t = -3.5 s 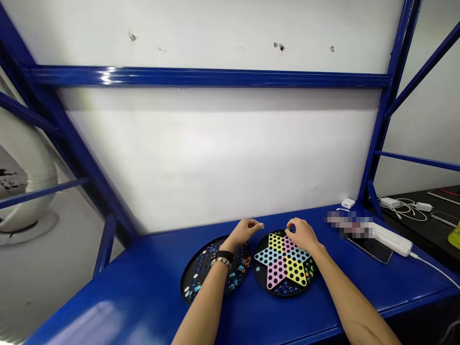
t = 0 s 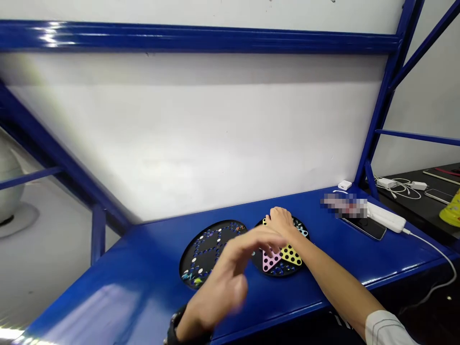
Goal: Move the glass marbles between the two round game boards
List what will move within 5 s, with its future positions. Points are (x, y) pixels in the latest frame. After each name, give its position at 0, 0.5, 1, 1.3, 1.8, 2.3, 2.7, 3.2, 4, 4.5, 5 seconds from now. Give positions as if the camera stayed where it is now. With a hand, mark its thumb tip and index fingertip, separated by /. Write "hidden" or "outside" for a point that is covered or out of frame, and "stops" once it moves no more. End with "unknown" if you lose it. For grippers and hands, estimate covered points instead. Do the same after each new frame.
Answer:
right hand: (269, 215)/(271, 220) (266, 216)/(271, 221) (264, 216)/(262, 222) (264, 217)/(268, 220) (269, 217)/(268, 220) (273, 220)/(269, 221) (278, 220)/(272, 220) (284, 214)/(279, 214) (242, 222)/(236, 224) (299, 226)/(297, 221) (298, 226)/(296, 222)

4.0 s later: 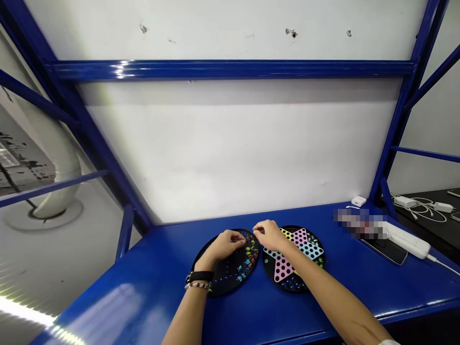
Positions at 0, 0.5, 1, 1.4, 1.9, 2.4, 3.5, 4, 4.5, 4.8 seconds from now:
bunch of clear white marbles: hidden hidden hidden hidden (311, 232) (315, 216) hidden hidden hidden hidden
left hand: (247, 241)/(246, 246) (252, 233)/(250, 237) (255, 234)/(253, 239) stops
right hand: (255, 231)/(250, 233) (311, 241)/(309, 235) (311, 241)/(308, 236) (313, 242)/(311, 239) (310, 237)/(314, 239) (311, 210)/(313, 218) (319, 246)/(306, 237) unknown

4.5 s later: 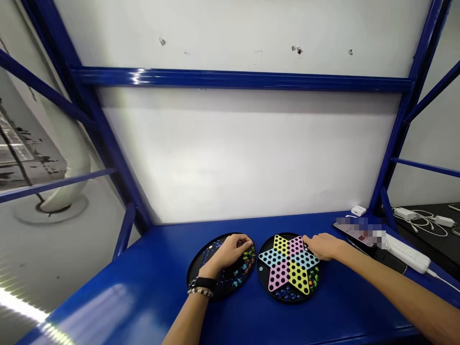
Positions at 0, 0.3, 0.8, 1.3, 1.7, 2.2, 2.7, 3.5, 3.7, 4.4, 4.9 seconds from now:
bunch of clear white marbles: hidden hidden hidden hidden (320, 222) (323, 224) (320, 226) hidden hidden (242, 241) (242, 241)
left hand: (254, 239)/(253, 247) (253, 240)/(253, 247) (253, 240)/(253, 247) (253, 240)/(253, 247) (279, 235)/(279, 239) (313, 251)/(311, 242) unknown

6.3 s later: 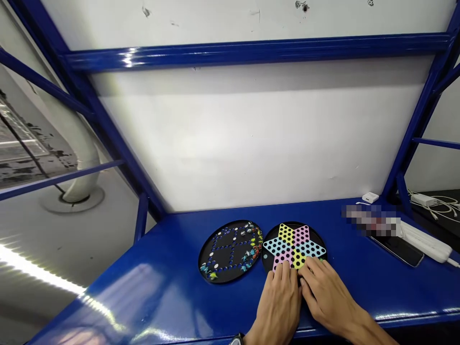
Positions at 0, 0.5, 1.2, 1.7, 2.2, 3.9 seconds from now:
bunch of blue glass marbles: hidden hidden (299, 286) (326, 270) (324, 281) hidden
left hand: (297, 286)/(298, 278) (295, 284)/(294, 280) (294, 290)/(293, 282) (305, 289)/(298, 281) (298, 286)/(298, 276) (308, 301)/(314, 297)
right hand: (304, 283)/(300, 288) (311, 288)/(304, 293) (308, 289)/(301, 291) (325, 269)/(322, 273) (320, 271)/(317, 271) (301, 277)/(299, 302)

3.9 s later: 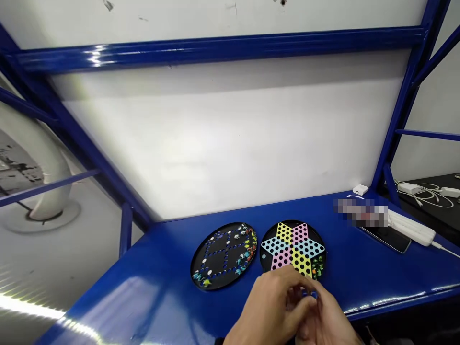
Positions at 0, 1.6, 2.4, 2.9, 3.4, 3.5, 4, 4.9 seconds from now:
bunch of blue glass marbles: hidden (328, 284) (320, 297) (322, 288) (281, 257) (278, 258) (264, 260) (240, 264)
left hand: (303, 299)/(309, 294) (287, 290)/(295, 294) (280, 279)/(286, 279) (290, 280)/(292, 284) (268, 261)/(274, 255) (242, 247)/(246, 242) (224, 242)/(225, 237) (255, 250)/(258, 248)
right hand: (296, 275)/(295, 300) (317, 256)/(317, 273) (304, 270)/(308, 287) (309, 262)/(311, 276) (270, 234)/(272, 248) (247, 228)/(248, 240) (224, 251)/(224, 244) (311, 272)/(310, 269)

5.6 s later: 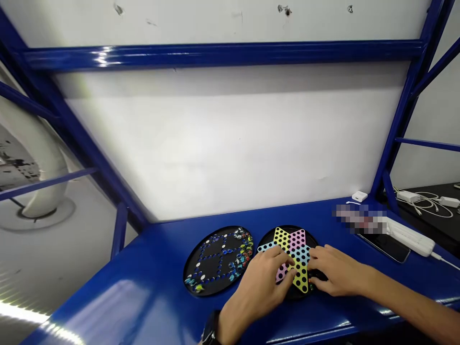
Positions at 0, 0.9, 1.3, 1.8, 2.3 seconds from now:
bunch of green glass marbles: hidden hidden (314, 267) (317, 259) (346, 263)
left hand: (292, 269)/(294, 269) (300, 270)/(298, 271) (300, 272)/(298, 271) (301, 272)/(300, 272) (322, 270)/(320, 262)
right hand: (313, 278)/(312, 278) (317, 277)/(312, 275) (320, 277)/(316, 272) (315, 262)/(317, 263) (335, 243)/(337, 248)

